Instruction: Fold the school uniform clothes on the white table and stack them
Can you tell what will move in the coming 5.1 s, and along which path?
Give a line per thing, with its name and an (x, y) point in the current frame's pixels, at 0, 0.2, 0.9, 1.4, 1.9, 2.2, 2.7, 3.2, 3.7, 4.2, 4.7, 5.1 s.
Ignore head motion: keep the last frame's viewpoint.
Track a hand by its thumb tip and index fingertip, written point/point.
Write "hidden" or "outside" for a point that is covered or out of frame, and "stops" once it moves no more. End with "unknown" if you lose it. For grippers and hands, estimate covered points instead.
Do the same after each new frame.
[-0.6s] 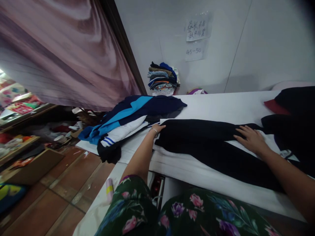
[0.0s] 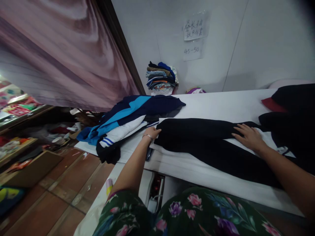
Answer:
black and white hooded uniform top: (218, 144) (219, 144) (220, 142) (219, 140) (217, 141) (214, 140) (212, 140) (217, 137) (222, 138) (220, 137) (218, 136) (217, 136)
left hand: (161, 130)/(158, 133) (165, 135)/(161, 135) (159, 129)/(157, 131) (158, 128)/(156, 130) (172, 129)/(172, 126) (179, 134)/(179, 131) (176, 129)/(177, 130) (194, 149)/(194, 144) (199, 140)/(200, 140) (201, 141)/(201, 138) (192, 144)/(196, 147) (193, 149)/(196, 149)
right hand: (233, 134)/(233, 129) (234, 131)/(234, 126) (241, 148)/(239, 144) (240, 144)/(237, 141) (228, 140)/(225, 134) (213, 134)/(209, 132) (217, 136)/(210, 132) (264, 148)/(258, 144) (281, 184)/(276, 167) (281, 153)/(273, 149) (280, 161)/(267, 151) (269, 155)/(263, 149)

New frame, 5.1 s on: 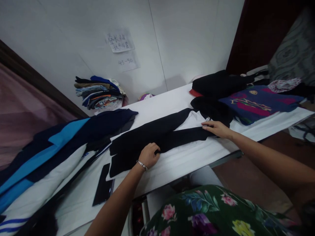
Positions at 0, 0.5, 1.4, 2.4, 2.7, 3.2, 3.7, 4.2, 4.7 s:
left hand: (157, 154)/(160, 152) (151, 153)/(158, 152) (166, 144)/(161, 135) (165, 144)/(160, 135) (165, 144)/(161, 135) (162, 134)/(160, 131) (173, 108)/(173, 111) (161, 111)/(163, 111) (158, 120)/(156, 119)
right hand: (203, 128)/(200, 126) (191, 125)/(195, 125) (185, 140)/(182, 130) (210, 94)/(209, 94) (178, 128)/(173, 125) (178, 139)/(174, 136) (183, 140)/(178, 133) (195, 128)/(193, 119) (204, 132)/(203, 123)

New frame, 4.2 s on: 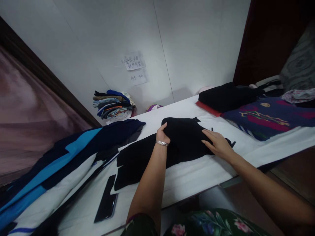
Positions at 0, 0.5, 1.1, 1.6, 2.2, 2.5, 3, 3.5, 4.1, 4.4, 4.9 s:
black and white hooded uniform top: (175, 144) (173, 148) (172, 146) (172, 146) (170, 146) (170, 145) (170, 146) (173, 144) (176, 140) (173, 142) (170, 148)
left hand: (168, 123)/(170, 123) (165, 131)/(163, 130) (160, 138)/(159, 134) (160, 139)/(159, 136) (177, 140)/(175, 137) (177, 138)/(175, 135) (175, 149)/(173, 138) (171, 124)/(169, 123) (188, 103)/(185, 102) (172, 121)/(173, 119) (156, 134)/(157, 133)
right hand: (203, 141)/(200, 132) (213, 146)/(212, 136) (214, 148)/(210, 137) (222, 150)/(210, 142) (190, 156)/(185, 146) (227, 154)/(225, 140) (230, 154)/(226, 155) (213, 163)/(207, 161) (177, 142)/(175, 136) (194, 157)/(187, 156) (201, 134)/(197, 128)

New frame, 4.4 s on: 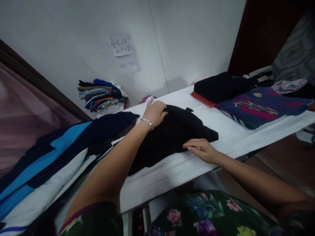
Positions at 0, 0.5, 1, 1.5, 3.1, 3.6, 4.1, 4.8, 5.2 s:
black and white hooded uniform top: (167, 134) (164, 140) (164, 139) (164, 141) (164, 142) (165, 141) (182, 132) (186, 131) (186, 130)
left hand: (167, 113)/(167, 110) (150, 127)/(151, 126) (153, 133)/(151, 129) (151, 134)/(152, 132) (150, 131)/(149, 133) (153, 137)/(142, 135) (164, 140)/(156, 131) (192, 132)/(189, 127) (188, 129)/(187, 129)
right hand: (189, 147)/(182, 147) (195, 125)/(192, 119) (177, 135)/(177, 128) (176, 115)/(175, 116) (183, 116)/(183, 111) (194, 121)/(196, 117) (204, 113)/(203, 103) (206, 123)/(202, 121) (209, 120)/(205, 121)

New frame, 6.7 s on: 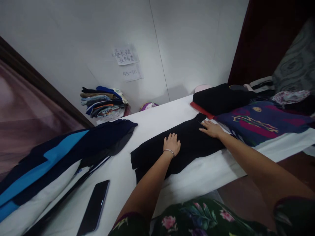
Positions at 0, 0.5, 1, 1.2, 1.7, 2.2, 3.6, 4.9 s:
left hand: (179, 142)/(178, 136) (179, 142)/(178, 136) (179, 141)/(178, 135) (179, 141)/(178, 135) (179, 142)/(178, 135) (180, 142)/(178, 136) (163, 171)/(161, 163) (189, 141)/(189, 140)
right hand: (200, 130)/(201, 124) (209, 128)/(212, 125) (212, 128)/(215, 129) (214, 130)/(216, 130) (196, 123)/(197, 117) (190, 125)/(191, 119) (190, 146)/(187, 139) (232, 140)/(227, 134)

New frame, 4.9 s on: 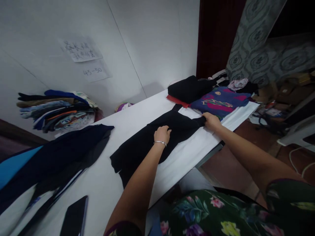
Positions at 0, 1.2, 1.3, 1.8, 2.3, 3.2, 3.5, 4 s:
left hand: (170, 130)/(170, 130) (162, 137)/(164, 131) (159, 135)/(162, 129) (158, 141)/(163, 135) (153, 124)/(148, 124) (162, 130)/(156, 124) (163, 133)/(157, 129) (163, 133)/(157, 129)
right hand: (204, 122)/(200, 117) (199, 127)/(197, 121) (198, 128)/(196, 121) (192, 121)/(189, 114) (181, 124)/(181, 118) unknown

